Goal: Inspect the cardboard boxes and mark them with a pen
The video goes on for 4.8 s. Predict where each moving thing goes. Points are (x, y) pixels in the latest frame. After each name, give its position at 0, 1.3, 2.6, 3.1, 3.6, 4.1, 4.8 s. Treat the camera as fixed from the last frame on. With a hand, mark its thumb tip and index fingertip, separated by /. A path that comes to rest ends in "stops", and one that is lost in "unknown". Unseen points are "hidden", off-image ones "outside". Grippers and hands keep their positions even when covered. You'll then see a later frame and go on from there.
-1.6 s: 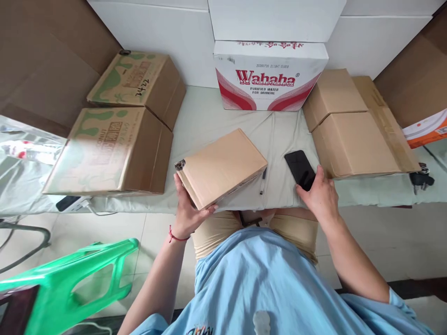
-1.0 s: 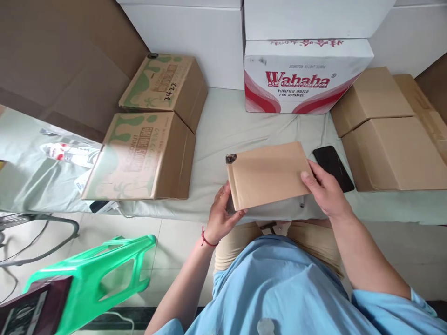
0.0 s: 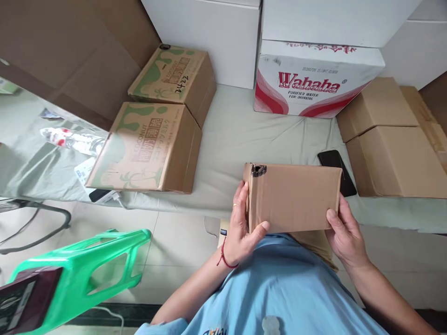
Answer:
plain brown cardboard box with a dark corner: (293, 197) (277, 195) (275, 202) (276, 180) (266, 188) (257, 173) (285, 174)
right hand: (328, 211)/(330, 188) (320, 243)/(335, 221) (311, 216)/(304, 196) (316, 214)/(311, 192) (320, 219)/(321, 188) (305, 230)/(308, 201) (319, 187)/(320, 184)

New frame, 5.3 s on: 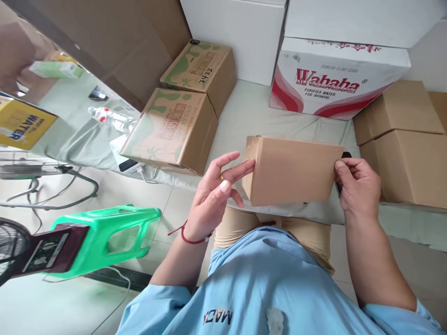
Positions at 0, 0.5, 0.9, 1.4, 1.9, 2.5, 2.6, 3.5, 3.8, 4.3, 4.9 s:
plain brown cardboard box with a dark corner: (292, 170) (280, 160) (283, 163) (293, 167) (287, 169) (257, 178) (262, 176) (279, 178) (275, 183) (281, 184) (280, 184)
pen: (308, 192) (308, 192) (308, 192) (308, 192) (308, 192) (308, 192) (308, 192) (276, 149) (260, 128) (267, 136) (267, 137)
left hand: (228, 181)/(237, 155) (227, 166)/(230, 159) (229, 181)/(236, 166) (216, 195)/(237, 165) (225, 176)/(238, 170) (233, 186)/(228, 165) (239, 187)/(229, 165) (266, 191)/(275, 180) (254, 194)/(258, 179) (243, 195)/(250, 174) (243, 194)/(250, 174)
right hand: (334, 161)/(337, 163) (319, 176)/(314, 166) (322, 175)/(319, 173) (351, 173)/(334, 176) (304, 210)/(319, 180) (317, 165)/(308, 161) (316, 176)/(306, 172) unknown

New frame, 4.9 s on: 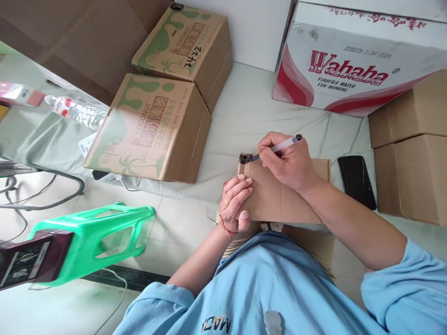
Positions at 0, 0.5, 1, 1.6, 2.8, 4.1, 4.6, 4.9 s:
plain brown cardboard box with a dark corner: (284, 192) (284, 191) (287, 185) (283, 183) outside outside stops
green-printed coconut cardboard box: (149, 128) (149, 128) (149, 128) (149, 128) (149, 128) hidden (202, 155) (220, 151)
pen: (275, 148) (281, 145) (372, 119) (318, 165) stops
left hand: (244, 214)/(252, 189) (244, 214)/(252, 190) (246, 210)/(255, 191) (213, 218)/(233, 222) (336, 258)/(325, 215) unknown
right hand: (260, 150)/(263, 159) (266, 145)/(269, 155) (349, 99)/(335, 106) (333, 164)/(326, 150) outside (424, 180)/(420, 175) (294, 166)/(284, 165) (294, 174)/(278, 162)

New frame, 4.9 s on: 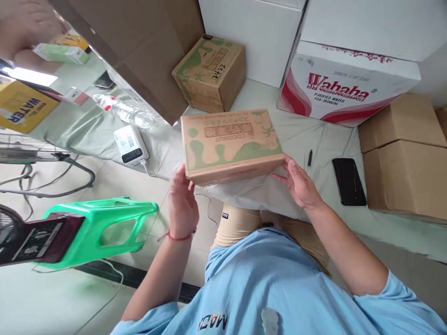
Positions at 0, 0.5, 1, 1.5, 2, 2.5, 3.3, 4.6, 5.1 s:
green-printed coconut cardboard box: (232, 145) (259, 139) (258, 156) (246, 176) (259, 173) (245, 168) (288, 200) (297, 199) (254, 199)
right hand: (292, 160)/(279, 155) (312, 172)/(308, 171) (315, 203)/(324, 169) (302, 240)/(302, 230) unknown

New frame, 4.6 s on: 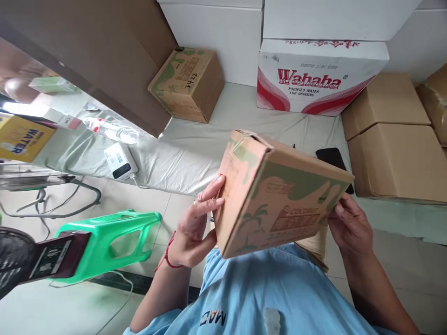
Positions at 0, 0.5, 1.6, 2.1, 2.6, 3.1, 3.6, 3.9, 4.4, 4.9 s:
green-printed coconut cardboard box: (276, 195) (232, 200) (276, 214) (239, 138) (252, 154) (250, 156) (252, 154) (251, 155) (250, 160) (252, 164)
pen: (294, 146) (294, 146) (294, 146) (294, 146) hidden hidden hidden (350, 110) (241, 84) (248, 102)
left hand: (222, 234)/(218, 207) (164, 210)/(180, 189) unknown
right hand: (335, 204)/(330, 191) (306, 232)/(308, 208) (317, 315)/(284, 258) (281, 210)/(259, 189) (297, 160)/(295, 163) (307, 160)/(304, 164) (300, 160)/(300, 162) (331, 111)/(334, 116) (204, 97)/(211, 110) (212, 111)/(215, 118)

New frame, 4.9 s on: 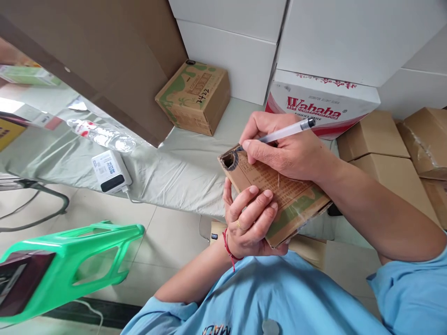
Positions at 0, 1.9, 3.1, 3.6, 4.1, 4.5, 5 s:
green-printed coconut cardboard box: (277, 194) (275, 186) (321, 198) (303, 206) (356, 186) (304, 187) (274, 174)
pen: (277, 136) (358, 152) hidden hidden hidden (310, 200) (310, 200)
black smartphone: (349, 202) (349, 202) (324, 193) (410, 229) (403, 266) (388, 190) (320, 198)
left hand: (287, 240)/(281, 208) (284, 242)/(275, 211) (308, 240)/(320, 227) (316, 249)/(324, 233) (312, 248)/(321, 231) (288, 225)/(287, 206) (255, 218)/(227, 194)
right hand: (246, 145)/(249, 151) (281, 180)/(278, 162) (321, 205)/(332, 198) (377, 266)/outside (330, 260)/(422, 229) (360, 206)/(405, 193) (315, 210)/(332, 199)

